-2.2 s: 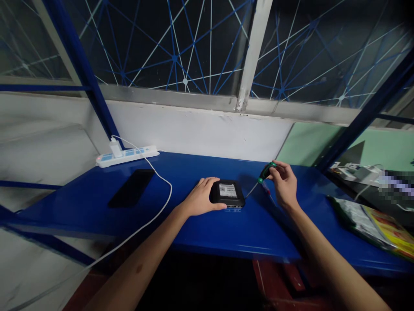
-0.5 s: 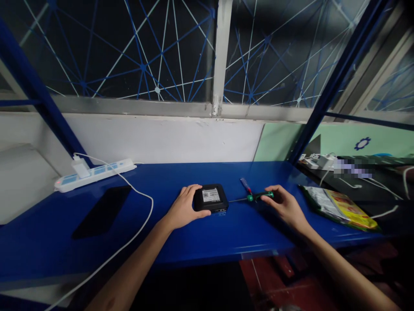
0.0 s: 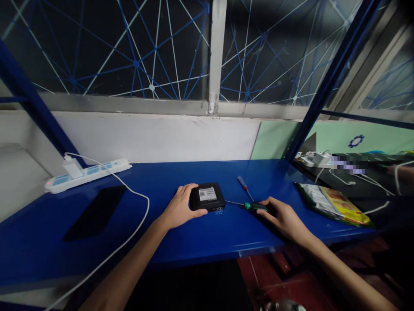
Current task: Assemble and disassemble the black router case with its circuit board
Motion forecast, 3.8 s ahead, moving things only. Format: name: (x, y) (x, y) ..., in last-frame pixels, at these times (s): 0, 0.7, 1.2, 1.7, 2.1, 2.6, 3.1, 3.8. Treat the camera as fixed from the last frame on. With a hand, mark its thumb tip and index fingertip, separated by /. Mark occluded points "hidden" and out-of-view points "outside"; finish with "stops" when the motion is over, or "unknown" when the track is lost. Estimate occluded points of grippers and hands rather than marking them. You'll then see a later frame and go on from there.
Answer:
green and black screwdriver: (250, 206) (244, 202) (242, 198) (240, 195) (259, 187) (235, 188) (234, 185) (233, 182)
left hand: (205, 210)/(199, 186) (206, 212)/(199, 187) (207, 214)/(198, 187) (207, 215)/(196, 183) (207, 215)/(197, 185) (208, 214)/(198, 183) (205, 215)/(198, 183) (202, 223)/(199, 184)
right hand: (259, 210)/(261, 208) (254, 207)/(247, 199) (252, 201)/(245, 195) (249, 196)/(241, 191) (266, 191)/(265, 188) (237, 189)/(242, 189) (212, 210)/(207, 182) (216, 219)/(209, 179)

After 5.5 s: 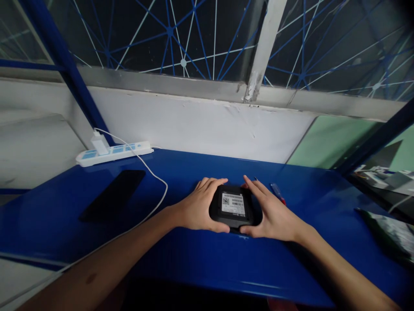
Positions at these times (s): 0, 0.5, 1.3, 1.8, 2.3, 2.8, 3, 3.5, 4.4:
black router cover with label and metal plate: (233, 205) (237, 199) (241, 194) (242, 195) (246, 198) (241, 189) (241, 188) (239, 181) (237, 190)
black router case with green circuit board: (234, 229) (239, 226) (192, 205) (191, 201) stops
left hand: (228, 234)/(228, 180) (231, 228)/(226, 174) (182, 227)/(190, 178) (236, 228)/(243, 180) (243, 224)/(254, 178) (244, 217)/(251, 166) (242, 216)/(245, 163) (236, 199)/(234, 163) (232, 212)/(236, 169)
right hand: (243, 231)/(245, 175) (246, 227)/(248, 170) (249, 215)/(251, 168) (248, 219)/(249, 168) (246, 221)/(255, 165) (242, 222)/(255, 167) (237, 220)/(250, 167) (239, 205)/(256, 164) (245, 216)/(253, 165)

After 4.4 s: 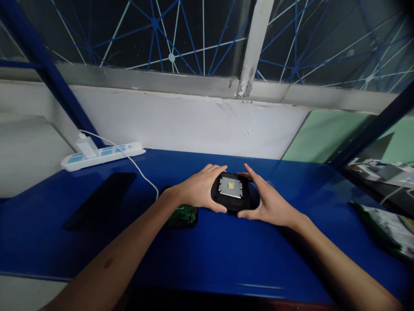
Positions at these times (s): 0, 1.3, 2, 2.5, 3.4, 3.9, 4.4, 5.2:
small purple and red screwdriver: hidden (275, 175) (263, 185) (257, 187) (252, 185) (251, 189) (251, 190) (255, 186)
black router cover with label and metal plate: (231, 189) (234, 215) stops
left hand: (225, 213)/(229, 168) (231, 244)/(232, 195) (236, 248)/(235, 203) (238, 250)/(236, 203) (235, 249)/(236, 203) (232, 244)/(235, 202) stops
right hand: (239, 215)/(246, 163) (266, 172)/(267, 159) (262, 180)/(273, 167) (256, 182)/(265, 169) (257, 180)/(259, 168) (251, 178)/(256, 174) (250, 178)/(252, 173) (259, 177)/(250, 169)

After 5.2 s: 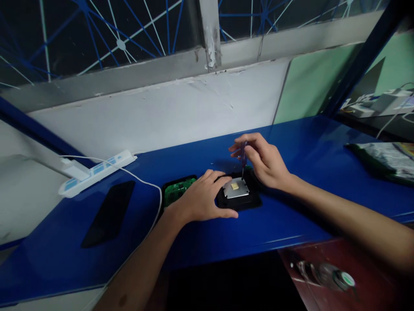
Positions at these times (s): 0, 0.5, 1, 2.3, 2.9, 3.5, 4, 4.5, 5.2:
right hand: (246, 149)/(236, 144) (237, 155)/(239, 148) (245, 148)/(234, 139) (240, 152)/(237, 147) (238, 157)/(235, 144) (245, 152)/(233, 143) (237, 156)/(233, 146) stops

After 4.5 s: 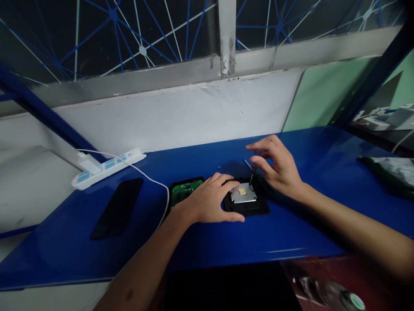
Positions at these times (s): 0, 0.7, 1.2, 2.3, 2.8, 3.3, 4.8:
small purple and red screwdriver: (254, 167) (255, 168) (255, 167) (255, 167) (254, 166) (257, 164) (257, 175)
left hand: (246, 223)/(242, 186) (246, 223)/(242, 186) (245, 222)/(242, 186) (244, 222)/(241, 186) (245, 223)/(241, 187) (244, 222)/(242, 187) (245, 203)/(240, 181)
right hand: (251, 158)/(246, 150) (249, 159)/(248, 150) (261, 153)/(250, 146) (261, 154)/(251, 144) (255, 155)/(247, 145) (263, 153)/(258, 143) (259, 160)/(252, 152)

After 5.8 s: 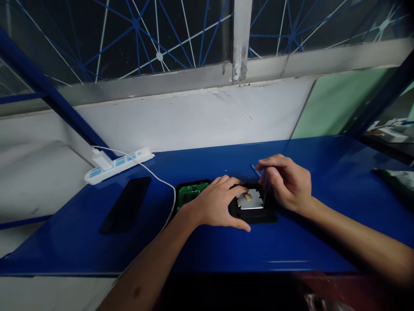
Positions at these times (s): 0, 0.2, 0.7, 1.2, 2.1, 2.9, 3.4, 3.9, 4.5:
right hand: (269, 171)/(260, 165) (267, 171)/(259, 165) (270, 170)/(262, 165) (270, 171)/(262, 164) (270, 171)/(261, 166) (264, 169)/(258, 168) (272, 179)/(266, 178) (274, 174)/(270, 173) (273, 170)/(266, 174)

